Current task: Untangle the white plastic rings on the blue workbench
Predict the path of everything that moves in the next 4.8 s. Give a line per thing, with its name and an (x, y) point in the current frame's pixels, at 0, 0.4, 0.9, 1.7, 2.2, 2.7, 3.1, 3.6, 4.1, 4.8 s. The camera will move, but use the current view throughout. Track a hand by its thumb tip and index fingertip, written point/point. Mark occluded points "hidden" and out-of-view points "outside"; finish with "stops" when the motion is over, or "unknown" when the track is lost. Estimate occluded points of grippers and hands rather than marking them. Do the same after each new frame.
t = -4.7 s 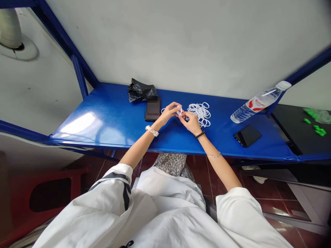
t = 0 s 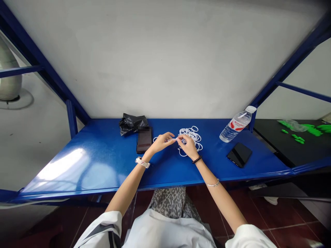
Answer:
left hand: (177, 139)/(175, 137) (174, 137)/(171, 138) (171, 136)/(169, 138) (174, 136)/(171, 141) (171, 135)/(171, 142) (171, 134)/(172, 141) (174, 136)/(173, 141) (175, 137)/(172, 142) stops

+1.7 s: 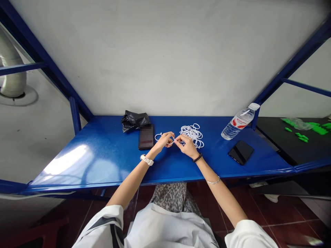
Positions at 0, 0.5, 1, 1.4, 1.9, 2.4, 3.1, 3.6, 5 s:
white plastic ring: (171, 140) (172, 140) (172, 139) (175, 137) (174, 137) (173, 136) (173, 137) (173, 137) (177, 132)
left hand: (175, 133)/(173, 138) (172, 132)/(173, 139) (173, 131)/(173, 138) (176, 133)/(174, 139) (177, 134)/(173, 139) (177, 135)/(172, 138) (176, 136)/(173, 139) (177, 136)/(173, 139) (178, 133)/(181, 136)

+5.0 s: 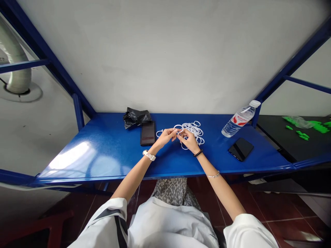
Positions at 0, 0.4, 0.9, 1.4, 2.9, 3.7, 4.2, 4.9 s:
left hand: (179, 129)/(182, 133) (180, 132)/(184, 132) (179, 130)/(182, 132) (179, 130)/(180, 135) (177, 133)/(174, 136) (180, 135)/(177, 138) (180, 135)/(179, 137) (174, 128)/(174, 133)
right hand: (176, 135)/(180, 135) (177, 134)/(178, 135) (177, 133)/(179, 135) (182, 129)/(182, 133) (178, 132)/(176, 132) (181, 129)/(177, 133) (182, 129)/(179, 132) (179, 132)/(177, 136)

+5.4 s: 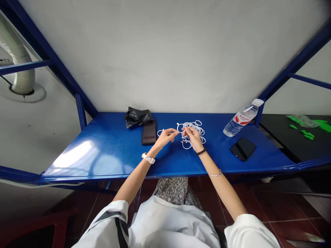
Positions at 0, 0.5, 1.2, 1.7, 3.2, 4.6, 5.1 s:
white plastic ring: (181, 128) (178, 130) (177, 130) (176, 128) (172, 133) (167, 133) (167, 133)
left hand: (180, 131)/(178, 134) (178, 129)/(178, 133) (180, 132)/(181, 136) (177, 128)/(178, 132) (175, 136)/(173, 139) (180, 136)/(179, 135) (185, 142)/(183, 137)
right hand: (185, 128)/(182, 131) (180, 131)/(179, 133) (177, 135)/(175, 135) (180, 131)/(179, 133) (182, 132)/(180, 134) (180, 134)/(182, 137) (182, 131)/(181, 133)

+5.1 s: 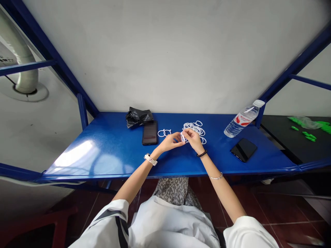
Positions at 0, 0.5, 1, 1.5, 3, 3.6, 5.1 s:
white plastic ring: (183, 137) (181, 137) (181, 137) (181, 137) (170, 133) (169, 132) hidden
white plastic ring: hidden hidden hidden hidden hidden (187, 135) (180, 134)
left hand: (186, 143)/(184, 138) (184, 141)/(182, 140) (183, 142)/(180, 142) (183, 142)/(178, 143) (172, 136)/(168, 133) (172, 134)/(172, 132) (181, 139)/(182, 130)

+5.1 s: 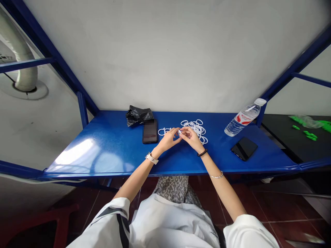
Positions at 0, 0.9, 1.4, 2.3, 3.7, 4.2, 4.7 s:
white plastic ring: (180, 132) (182, 136) (183, 137) (183, 137) (171, 133) stops
left hand: (181, 137)/(182, 129) (185, 139)/(181, 140) (185, 140)/(180, 142) (186, 140)/(180, 142) (171, 135)/(171, 131) (172, 134)/(172, 131) (171, 134)/(169, 129)
right hand: (180, 134)/(180, 131) (181, 133)/(182, 134) (182, 134)/(183, 135) (182, 134)/(184, 135) (189, 137)/(185, 137) (187, 139)/(182, 138) (187, 139)/(181, 137)

